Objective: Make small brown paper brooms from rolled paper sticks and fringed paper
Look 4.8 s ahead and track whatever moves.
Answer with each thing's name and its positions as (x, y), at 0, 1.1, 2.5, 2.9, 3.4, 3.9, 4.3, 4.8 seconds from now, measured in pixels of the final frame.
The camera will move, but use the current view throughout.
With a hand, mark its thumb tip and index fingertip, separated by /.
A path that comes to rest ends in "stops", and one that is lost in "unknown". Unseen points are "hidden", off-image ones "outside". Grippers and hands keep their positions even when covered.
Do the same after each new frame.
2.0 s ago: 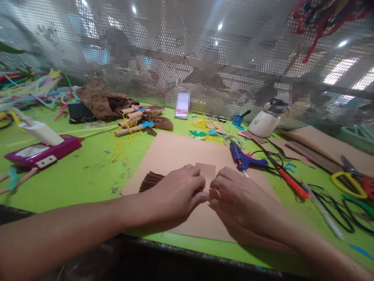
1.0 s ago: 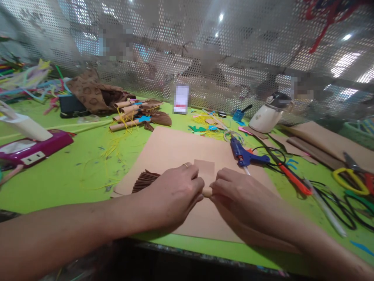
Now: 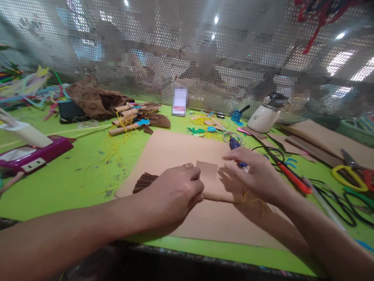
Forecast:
brown paper broom with yellow string: (187, 191) (187, 188) (189, 182) (189, 181) (188, 179) (188, 177) stops
left hand: (204, 193)/(196, 199) (204, 192)/(197, 198) (200, 187)/(195, 193) (200, 185)/(195, 191) (199, 182)/(194, 190) (201, 181)/(197, 187) (202, 179)/(195, 185) (201, 176)/(197, 181)
right hand: (228, 164)/(224, 161) (221, 191)/(219, 194) (226, 191)/(226, 201) (224, 189)/(225, 199) (220, 186)/(220, 195) (220, 184)/(221, 193) (218, 184)/(217, 189) (220, 182)/(218, 190)

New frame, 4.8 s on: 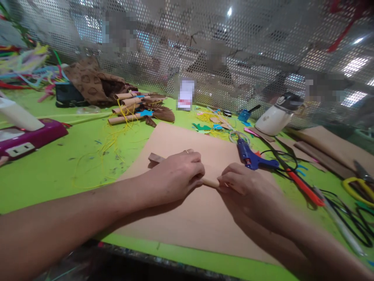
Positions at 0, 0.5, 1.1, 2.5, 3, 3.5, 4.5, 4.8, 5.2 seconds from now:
brown paper broom with yellow string: (192, 175) (192, 174) (194, 173) (195, 169) (201, 148) (205, 141) (218, 138) (220, 143) (202, 136)
left hand: (206, 178)/(200, 183) (206, 179)/(200, 183) (207, 176)/(198, 182) (209, 177)/(208, 180) (208, 176)/(214, 178) unknown
right hand: (226, 185)/(223, 194) (227, 186)/(225, 194) (222, 183)/(223, 186) (211, 175)/(219, 180) (220, 169)/(221, 174) (225, 166)/(225, 175) (229, 166)/(225, 148) (234, 164)/(228, 155) (237, 164)/(239, 180)

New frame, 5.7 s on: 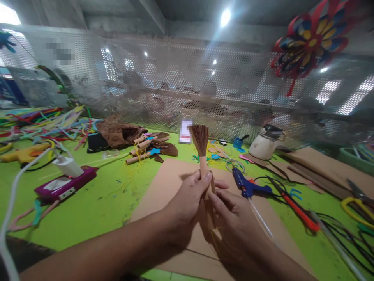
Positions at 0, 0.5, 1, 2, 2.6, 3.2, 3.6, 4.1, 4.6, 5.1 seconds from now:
brown paper broom with yellow string: (205, 176) (208, 176) (211, 176) (200, 172) (199, 168) (193, 164) (195, 169) (205, 179) stops
blue hot glue gun: (245, 184) (245, 184) (245, 184) (245, 184) (245, 184) (257, 176) (263, 172) (252, 185) stops
left hand: (212, 174)/(217, 181) (216, 180)/(217, 183) (220, 185)/(219, 188) (206, 173)/(204, 176) (203, 167)/(201, 171) (196, 167)/(197, 169) (197, 172)/(197, 173) (212, 181)/(212, 184) stops
right hand: (208, 196)/(203, 204) (208, 197)/(205, 208) (211, 196)/(212, 210) (225, 215)/(231, 227) (223, 223)/(215, 223) unknown

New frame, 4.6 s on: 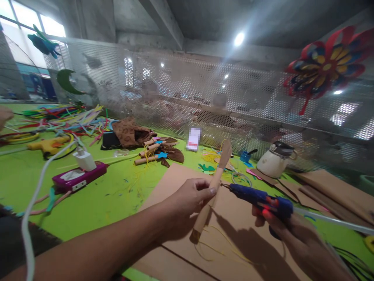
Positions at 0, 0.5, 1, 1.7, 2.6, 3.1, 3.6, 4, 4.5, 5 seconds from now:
brown paper broom with yellow string: (212, 190) (212, 189) (213, 189) (213, 188) (214, 186) (215, 185) stops
blue hot glue gun: (263, 201) (263, 204) (262, 202) (265, 204) (263, 203) (264, 203) (270, 203) (270, 202) (272, 202) (273, 204)
right hand: (267, 214)/(259, 218) (267, 217)/(260, 224) (266, 219)/(258, 221) (267, 218)/(265, 231) (266, 218)/(264, 227) (267, 217)/(270, 233) (270, 218)/(269, 233) (271, 216)/(267, 226) (272, 215)/(271, 233) (272, 216)/(270, 231)

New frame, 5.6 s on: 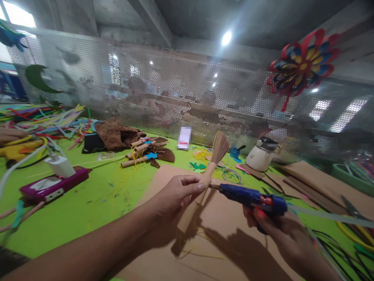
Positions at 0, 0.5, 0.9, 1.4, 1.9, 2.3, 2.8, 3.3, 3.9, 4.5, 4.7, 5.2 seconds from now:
blue hot glue gun: (255, 199) (258, 202) (257, 209) (258, 206) (258, 210) (256, 205) (255, 214) (256, 202) (257, 207) (260, 207) (262, 204) (262, 210)
right hand: (256, 212)/(250, 222) (258, 216)/(254, 223) (255, 224)/(254, 228) (254, 218)/(256, 225) (254, 223)/(254, 224) (254, 220)/(254, 227) (255, 229)/(254, 231) (256, 216)/(255, 228) (255, 219)/(252, 230) (256, 220)/(255, 220) (258, 214)/(258, 219) (261, 221)/(258, 218)

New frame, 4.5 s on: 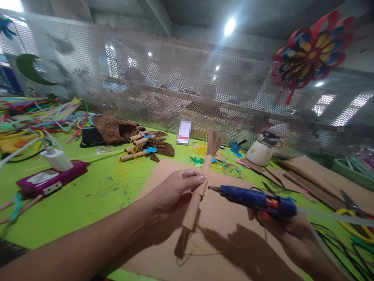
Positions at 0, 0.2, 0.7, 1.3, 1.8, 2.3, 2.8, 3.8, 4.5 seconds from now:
blue hot glue gun: (260, 201) (263, 198) (262, 204) (258, 200) (263, 194) (263, 192) (252, 178) (245, 192) (245, 192)
left hand: (209, 179)/(208, 184) (209, 179)/(208, 185) (207, 178)/(207, 183) (208, 180)/(208, 182) (211, 181)/(213, 183) (208, 182)/(211, 184) (209, 183)/(208, 182) (206, 178)/(206, 176) (209, 182)/(204, 180)
right hand: (255, 213)/(254, 214) (257, 208)/(257, 212) (261, 214)/(257, 211) (256, 212)/(255, 213) (256, 207)/(258, 210) (257, 202)/(254, 203) (249, 186)/(248, 179) (199, 190)/(201, 191) (204, 195)/(200, 192)

